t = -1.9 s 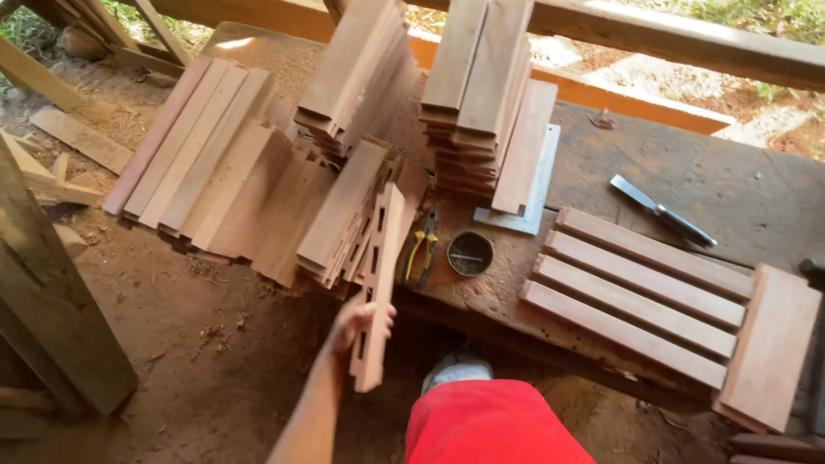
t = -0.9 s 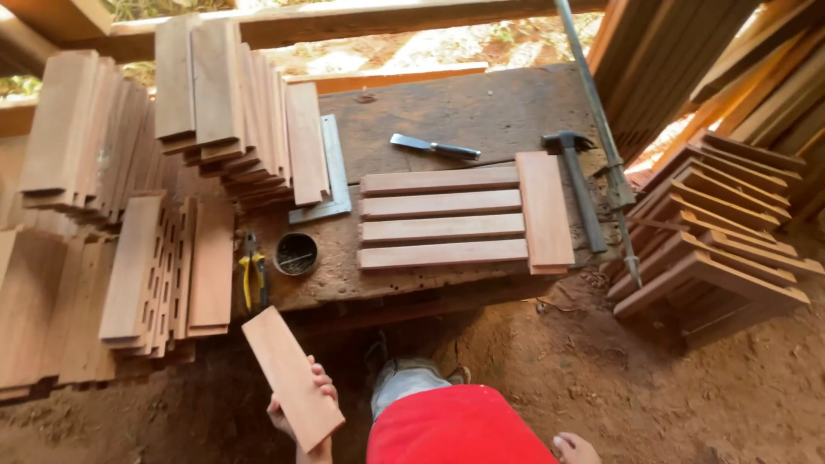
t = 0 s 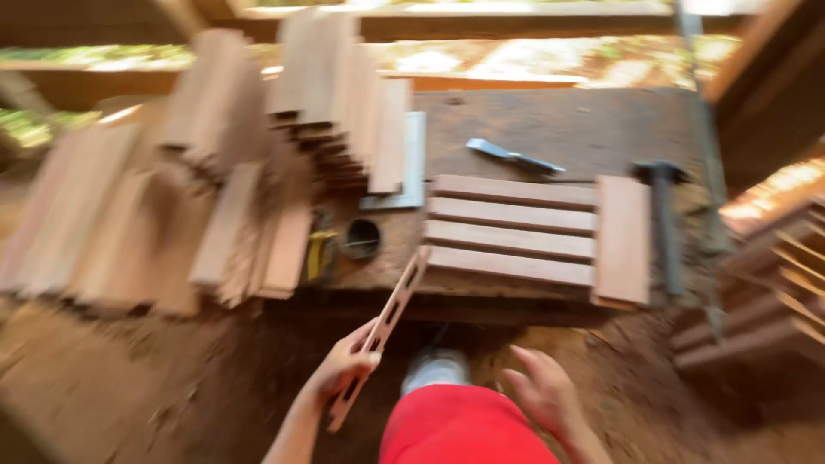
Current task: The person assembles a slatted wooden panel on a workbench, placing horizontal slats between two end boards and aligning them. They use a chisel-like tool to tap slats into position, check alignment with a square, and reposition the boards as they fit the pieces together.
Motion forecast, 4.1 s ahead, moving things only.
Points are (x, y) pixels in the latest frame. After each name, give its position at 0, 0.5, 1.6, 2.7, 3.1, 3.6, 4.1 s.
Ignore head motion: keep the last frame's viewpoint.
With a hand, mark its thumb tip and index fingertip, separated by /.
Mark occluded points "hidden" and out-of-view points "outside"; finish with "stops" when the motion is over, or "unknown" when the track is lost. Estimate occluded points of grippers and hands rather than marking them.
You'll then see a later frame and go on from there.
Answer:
narrow wooden end board with slots: (380, 335) (421, 337) (420, 236) (422, 216) (424, 223) (427, 230) (422, 220)
left hand: (372, 360)/(384, 328) (405, 286)/(410, 272) (428, 253)/(407, 228) (438, 237)/(405, 210) (441, 245)/(407, 218) (444, 250)/(411, 224) (440, 243)/(404, 219)
right hand: (514, 383)/(518, 356) (467, 367)/(466, 351) (505, 348)/(516, 338) (506, 294)/(509, 264) (593, 264)/(621, 250) (611, 259)/(663, 249) (560, 246)/(564, 224)

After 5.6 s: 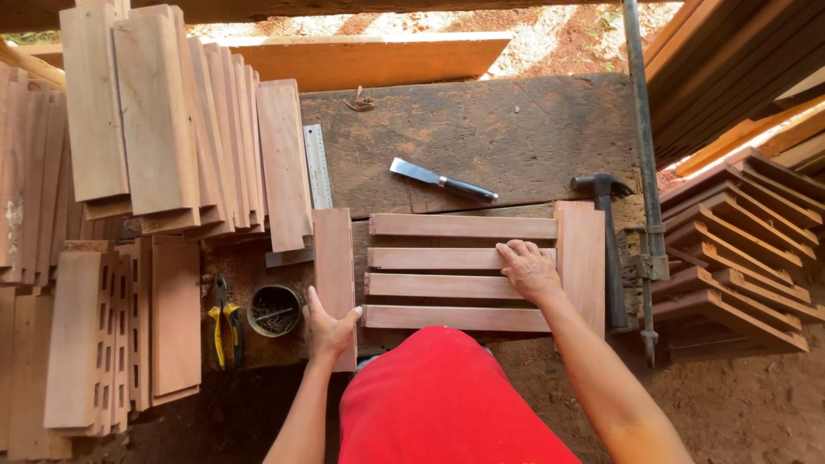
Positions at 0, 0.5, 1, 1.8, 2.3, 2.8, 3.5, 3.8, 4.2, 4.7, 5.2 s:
narrow wooden end board with slots: (334, 287) (330, 292) (323, 302) (342, 287) (346, 277) (345, 276) (349, 274) (344, 275) (345, 262) (355, 259) (355, 259)
chisel with black handle: (443, 180) (443, 180) (443, 180) (443, 180) (443, 180) (443, 180) (443, 180) (443, 180) (431, 178) (424, 214) (405, 316)
left hand: (360, 312)/(311, 288) (357, 316)/(308, 292) (350, 326)/(299, 303) (343, 294)/(319, 283) (350, 282)/(329, 275) (350, 281)/(331, 273) (353, 282)/(330, 275) (351, 285)/(324, 274) (351, 279)/(320, 269) (399, 326)/(389, 310) (436, 345)/(409, 310)
right hand: (504, 272)/(500, 247) (506, 270)/(503, 244) (502, 265)/(499, 241) (433, 340)/(425, 308) (438, 341)/(430, 310) (438, 341)/(431, 311) (436, 339)/(428, 312) (431, 338)/(428, 307) (466, 198)/(467, 173) (466, 243)/(466, 237) (457, 303)/(445, 285)

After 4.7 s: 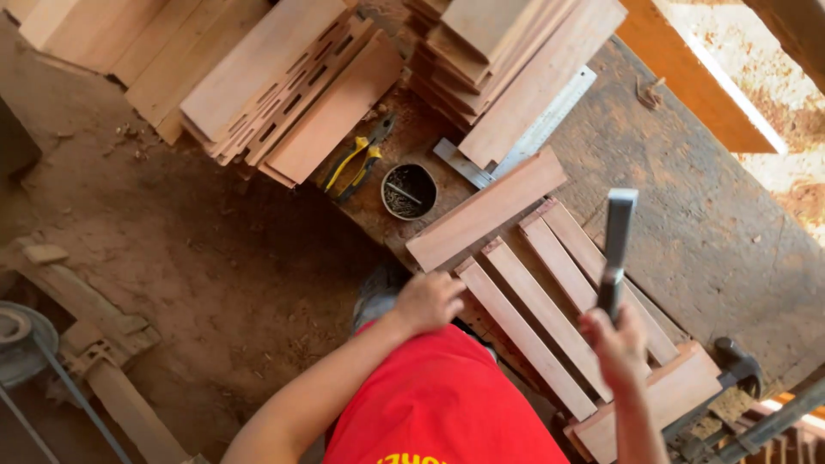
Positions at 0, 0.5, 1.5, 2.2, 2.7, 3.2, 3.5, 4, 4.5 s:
chisel with black handle: (614, 268) (511, 316) (491, 293) (490, 277) (484, 349) (491, 346) (489, 345) (485, 335) (466, 304)
thin wooden slat: (526, 339) (513, 342) (512, 334) (513, 325) (517, 331) (528, 329) (523, 329) (515, 324) (503, 311)
left hand: (459, 297)/(465, 277) (466, 340)/(475, 292) (465, 314)/(477, 290) (466, 311)/(480, 289) (442, 297)/(436, 308) (533, 320)/(508, 288) (534, 323)/(507, 298) (536, 315)/(508, 306) (527, 283)/(503, 309)
right hand: (586, 310)/(590, 306) (530, 342)/(531, 317) (514, 317)/(516, 300) (514, 301)/(520, 294) (491, 390)/(506, 362) (495, 362)/(506, 337) (493, 360)/(499, 340) (487, 352)/(493, 342) (474, 321)/(485, 326)

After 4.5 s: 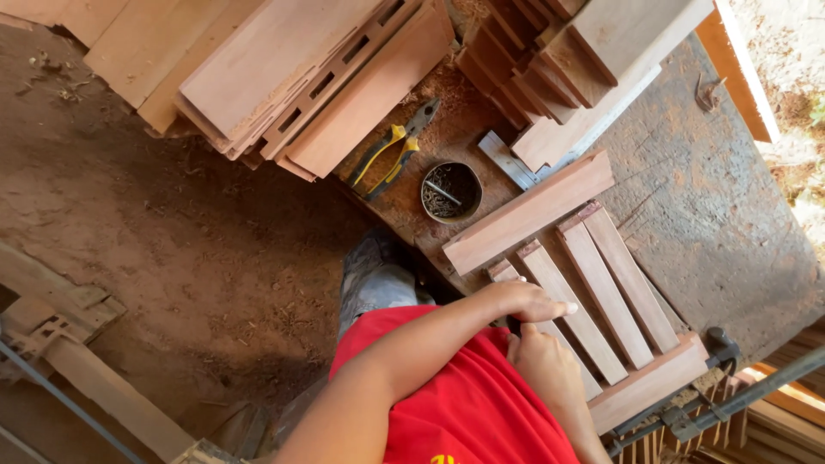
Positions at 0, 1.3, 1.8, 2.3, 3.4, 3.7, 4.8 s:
narrow wooden end board with slots: (528, 213) (506, 211) (490, 198) (480, 195) (476, 206) stops
chisel with black handle: (513, 325) (567, 403) (580, 417) (617, 378) (660, 276) stops
thin wooden slat: (545, 330) (559, 394) (559, 394) (559, 394) (527, 364) (511, 353) (513, 358)
left hand: (574, 303)/(535, 320) (470, 267)/(467, 268) (466, 247)/(463, 243) (462, 245)/(464, 234) (424, 263)/(439, 228) (431, 259)/(450, 222) (428, 287)/(422, 231)
right hand: (516, 339)/(524, 343) (565, 442)/(579, 414) (568, 454)/(582, 428) (606, 406)/(612, 385) (494, 330)/(510, 309) (470, 327)/(493, 302) (475, 333)/(498, 309)

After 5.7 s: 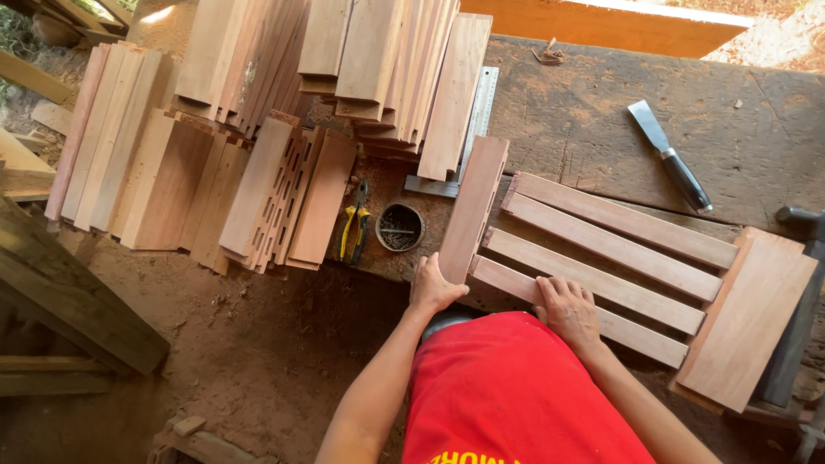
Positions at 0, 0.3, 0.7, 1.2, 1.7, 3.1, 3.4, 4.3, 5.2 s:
thin wooden slat: (579, 311) (580, 312) (581, 310) (598, 299) stops
thin wooden slat: (594, 281) (594, 281) (594, 281) (598, 276) (608, 275) (613, 268) stops
left hand: (464, 292)/(438, 257) (462, 292)/(437, 256) (464, 289)/(439, 252) (467, 235)/(452, 223) (461, 222)/(457, 222) (469, 190)/(468, 207) stops
right hand: (539, 313)/(539, 279) (536, 312)/(537, 280) (534, 307)/(537, 276) (545, 276)/(547, 245) (542, 275)/(546, 245) (548, 248)/(557, 220) (543, 241)/(558, 216) (567, 218)/(577, 189) (568, 213)/(578, 185)

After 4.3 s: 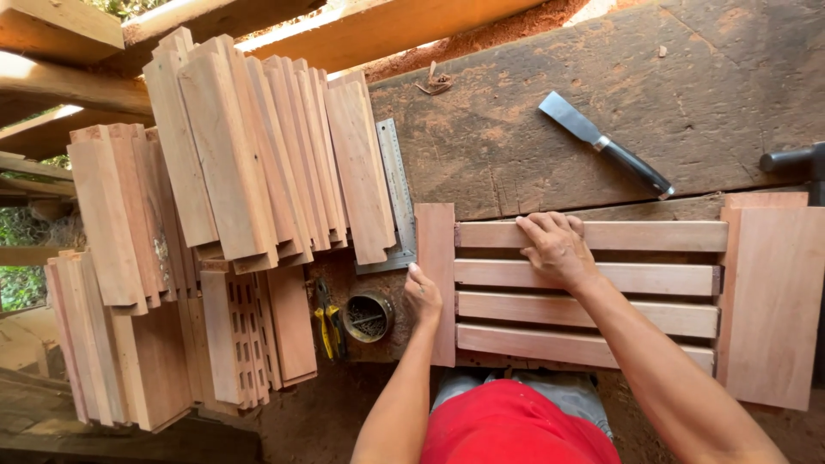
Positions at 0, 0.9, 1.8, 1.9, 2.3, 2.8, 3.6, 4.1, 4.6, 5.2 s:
narrow wooden end board with slots: (436, 284) (436, 278) (447, 278) (449, 276) (455, 272) (455, 274) (471, 275) stops
chisel with black handle: (602, 143) (602, 143) (602, 143) (602, 143) (602, 143) (602, 143) (557, 227) (559, 234) (527, 261) (513, 259)
thin wooden slat: (592, 235) (593, 232) (591, 227) (588, 225) (588, 225) (589, 225) (571, 225) stops
left hand: (415, 268)/(424, 273) (417, 264)/(426, 271) (449, 260)/(428, 254) (442, 260)/(429, 255) (439, 268)/(429, 266) (446, 270)/(434, 269) (480, 284)/(484, 301) (585, 282)/(563, 251) (601, 252)/(565, 219) (604, 248)/(567, 217)
right hand: (525, 252)/(519, 220) (522, 247)/(518, 218) (549, 240)/(544, 205) (554, 223)/(550, 191) (524, 184)/(520, 159) (513, 170)/(508, 148) (589, 256)/(589, 247) (605, 270)/(591, 248) (574, 277)/(559, 242) (558, 264)/(536, 244)

